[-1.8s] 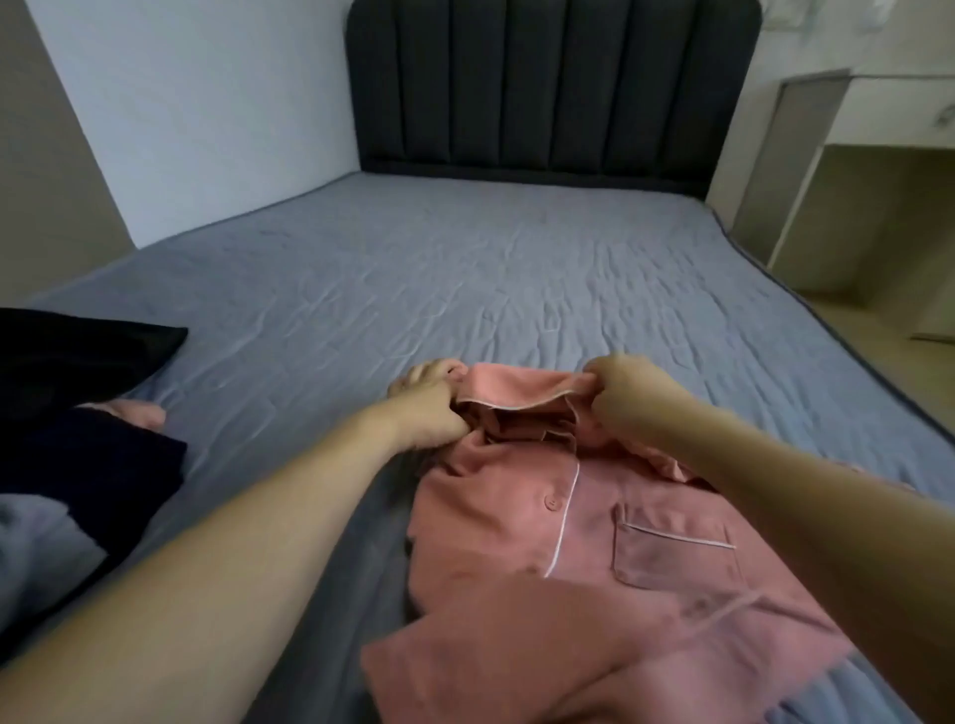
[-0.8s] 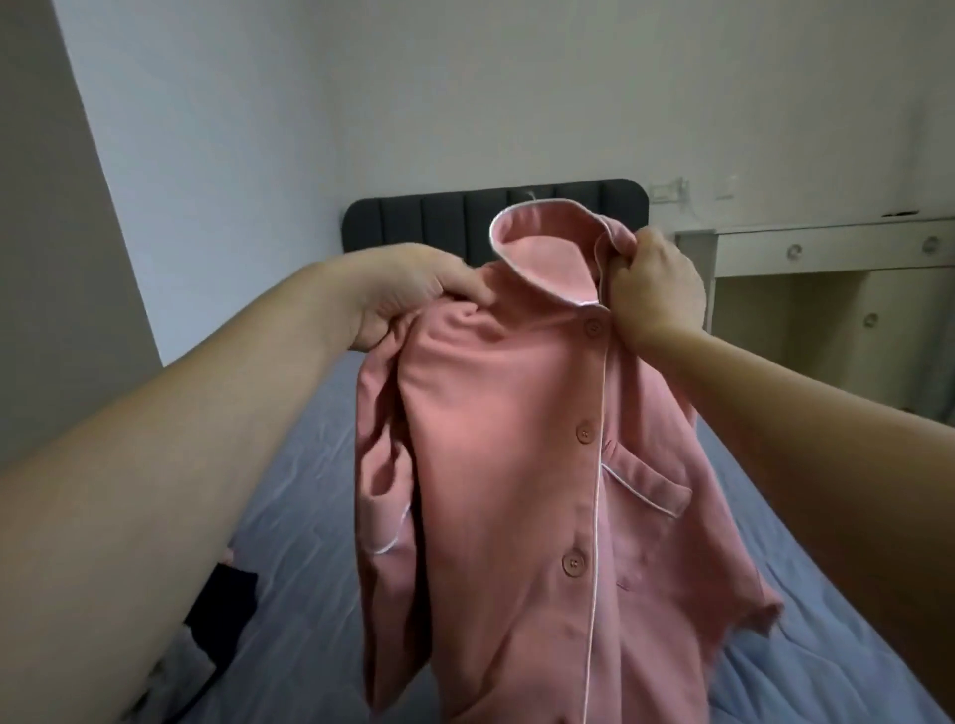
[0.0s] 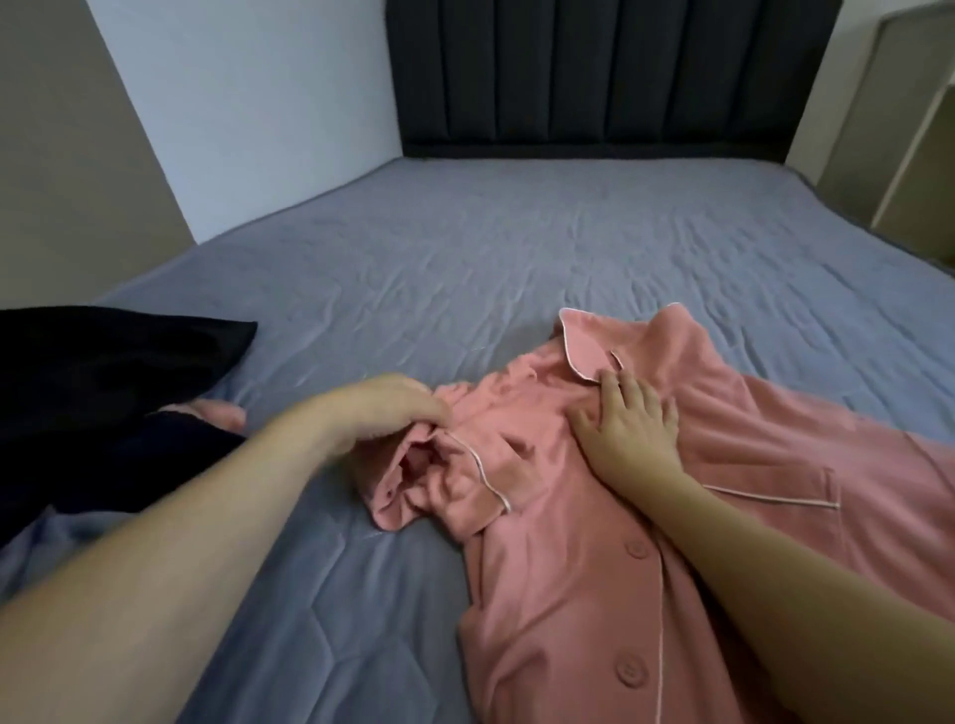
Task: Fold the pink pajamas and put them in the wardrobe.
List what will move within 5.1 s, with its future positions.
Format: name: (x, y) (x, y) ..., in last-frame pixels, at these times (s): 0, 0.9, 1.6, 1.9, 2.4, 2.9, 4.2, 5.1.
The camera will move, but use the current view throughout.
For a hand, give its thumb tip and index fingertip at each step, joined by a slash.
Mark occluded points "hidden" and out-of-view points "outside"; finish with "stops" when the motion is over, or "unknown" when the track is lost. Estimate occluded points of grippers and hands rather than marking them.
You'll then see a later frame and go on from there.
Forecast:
pink pajama shirt: (604, 545) (627, 584) (632, 565) (631, 525) (623, 506) (662, 482) (741, 554) (629, 494)
left hand: (454, 432)/(436, 449) (380, 561)/(335, 507) (485, 411)/(470, 382) (599, 361)/(558, 355) (594, 357)/(549, 328) (765, 445)/(749, 384) outside (603, 281)/(611, 292)
right hand: (574, 405)/(603, 368) (665, 437)/(700, 408) (739, 432)/(752, 403) (757, 377)/(780, 398) (794, 407)/(799, 439) outside outside (718, 325)/(709, 319)

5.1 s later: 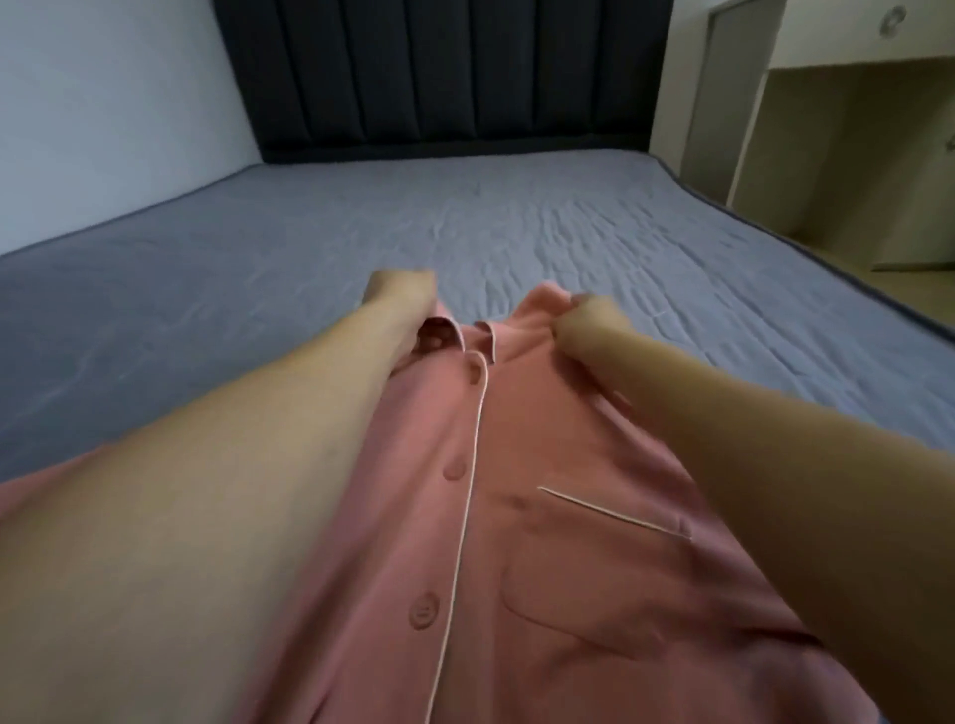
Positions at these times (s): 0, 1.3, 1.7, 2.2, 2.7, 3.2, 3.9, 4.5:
pink pajama shirt: (485, 545) outside hidden hidden hidden outside outside outside
left hand: (426, 287)/(436, 300) outside unknown
right hand: (563, 325)/(557, 318) outside unknown

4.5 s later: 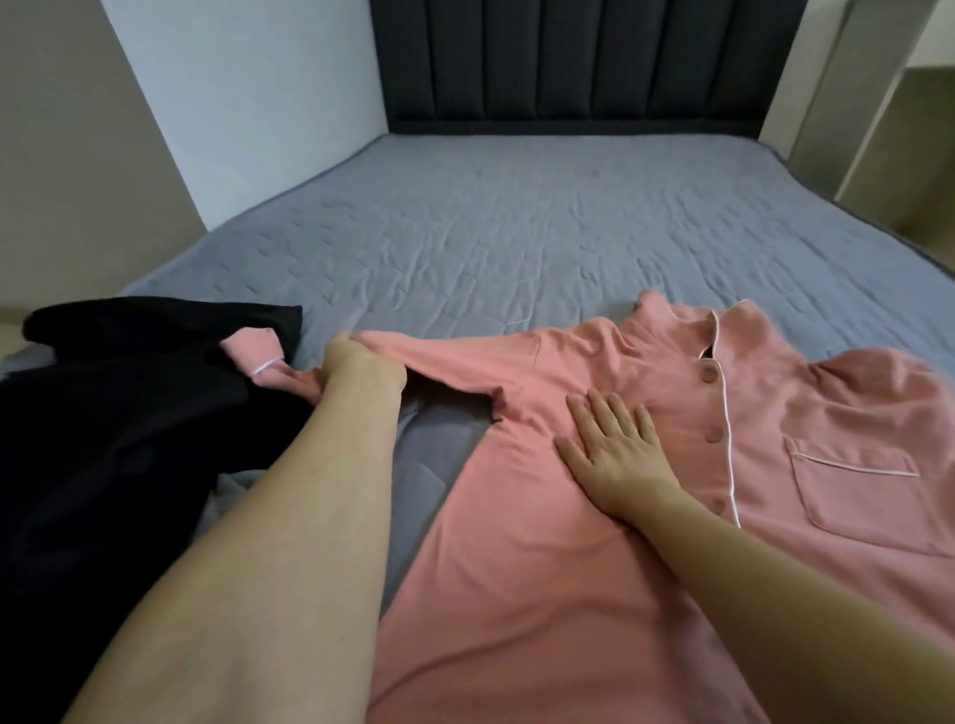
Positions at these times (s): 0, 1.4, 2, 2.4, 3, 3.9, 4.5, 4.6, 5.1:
pink pajama shirt: (657, 545) (679, 541) (709, 529) (723, 540) (685, 552) (687, 560) (693, 559) (683, 554) (680, 551)
left hand: (355, 335)/(363, 336) (567, 349)/(556, 328) (636, 374)/(620, 355) (646, 421)/(651, 404) (488, 388)/(458, 389) (486, 411)/(481, 403) (603, 399)/(601, 377) (601, 412)/(589, 385) (625, 371)/(618, 347)
right hand: (560, 436)/(572, 393) (815, 435)/(807, 403) (825, 401)/(849, 371) (928, 360)/(928, 345) (837, 436)/(855, 398) (706, 439)/(708, 401) (722, 433)/(715, 398) (728, 434)/(724, 398) (778, 428)/(790, 406)

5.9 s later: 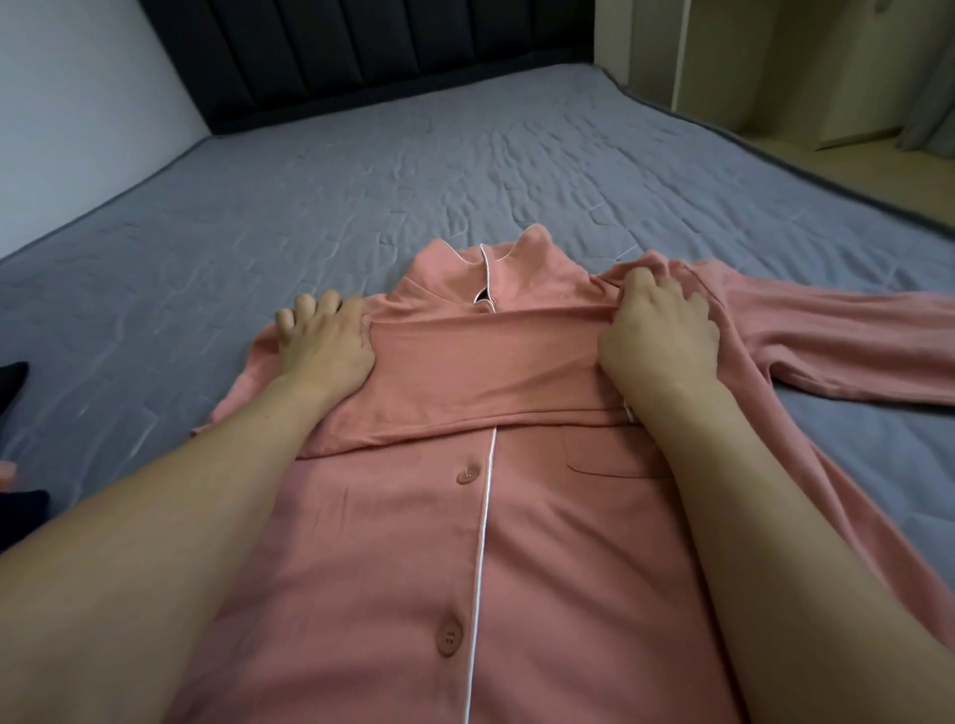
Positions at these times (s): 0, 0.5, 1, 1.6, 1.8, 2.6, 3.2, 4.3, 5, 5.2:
pink pajama shirt: (485, 515) (482, 519) (499, 526) (607, 535) (632, 425) (594, 602) (496, 544) (504, 502) (499, 495) (497, 484)
left hand: (361, 318)/(349, 314) (436, 366)/(405, 324) (471, 417)/(443, 363) (789, 342)/(748, 318) outside (530, 301)/(559, 309) (341, 343)/(325, 340) (404, 355)/(391, 349) (334, 342)/(324, 332) (385, 306)/(365, 274)
right hand: (632, 317)/(629, 294) (537, 343)/(560, 304) (532, 369)/(557, 324) outside outside outside (657, 394)/(745, 320) (645, 296)/(659, 287) (566, 336)/(570, 298) (554, 325)/(573, 297)

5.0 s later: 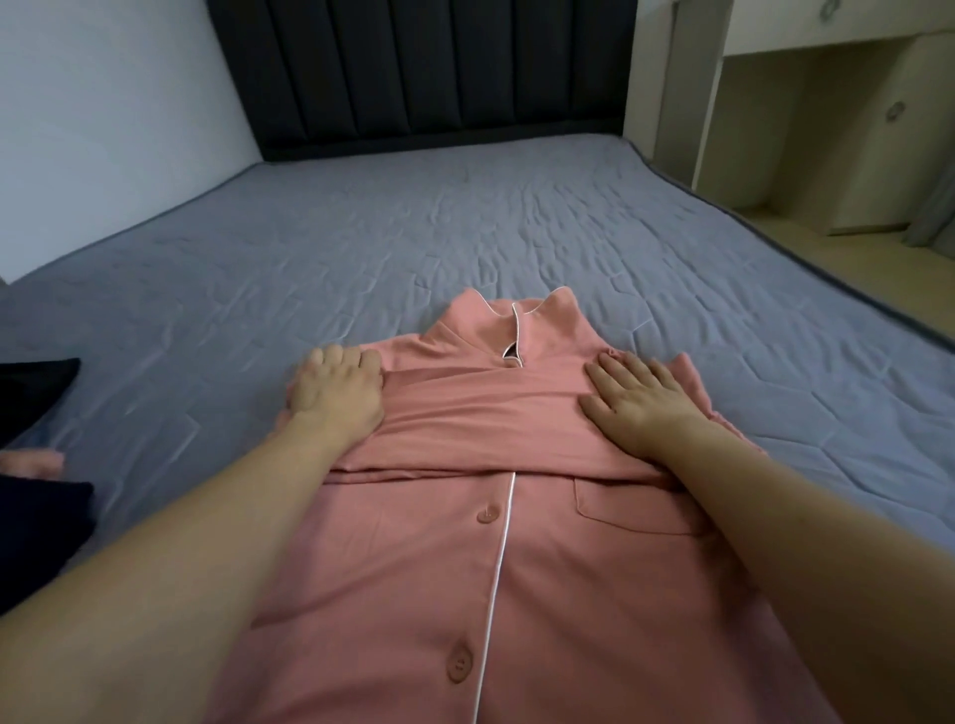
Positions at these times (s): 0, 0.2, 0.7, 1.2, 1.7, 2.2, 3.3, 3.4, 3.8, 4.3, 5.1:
pink pajama shirt: (504, 537) (502, 527) (498, 522) (503, 529) (502, 539) (497, 542) outside outside (496, 704) (476, 470) (516, 461)
left hand: (367, 374)/(359, 364) (417, 347)/(402, 315) (429, 337)/(442, 331) (540, 437)/(565, 352) (542, 362)/(535, 339) (503, 407)/(454, 368) outside outside (198, 687)/(255, 603) (286, 347)/(292, 311) (339, 329)/(330, 308)
right hand: (581, 394)/(587, 358) (572, 383)/(590, 357) (630, 364)/(639, 318) (640, 360)/(629, 347) (615, 369)/(607, 334) (575, 396)/(581, 356) unknown

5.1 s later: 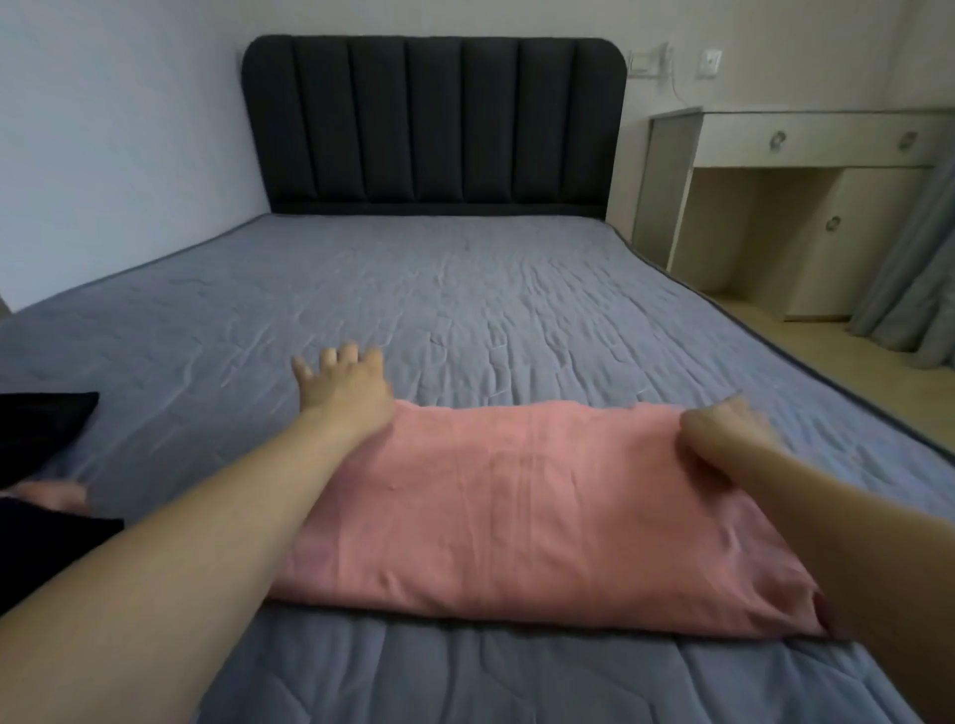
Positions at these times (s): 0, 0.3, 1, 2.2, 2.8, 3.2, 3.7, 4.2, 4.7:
pink pajama shirt: (537, 515) (510, 522) (465, 526) (628, 699) (451, 600) (452, 630) (447, 616) (468, 628) (436, 621)
left hand: (380, 381)/(369, 361) (340, 424)/(299, 423) (350, 500)/(344, 516) outside (336, 540)/(310, 562) (317, 554)/(259, 615) outside/(474, 613) (464, 694)/(395, 583) (338, 511)/(316, 550)
right hand: (700, 427)/(731, 415) (533, 420)/(541, 387) (353, 435)/(380, 420) (872, 512)/(881, 526) (482, 410)/(480, 406) (456, 451)/(486, 467) (473, 465)/(513, 465) (515, 483)/(513, 473) (385, 445)/(420, 445)

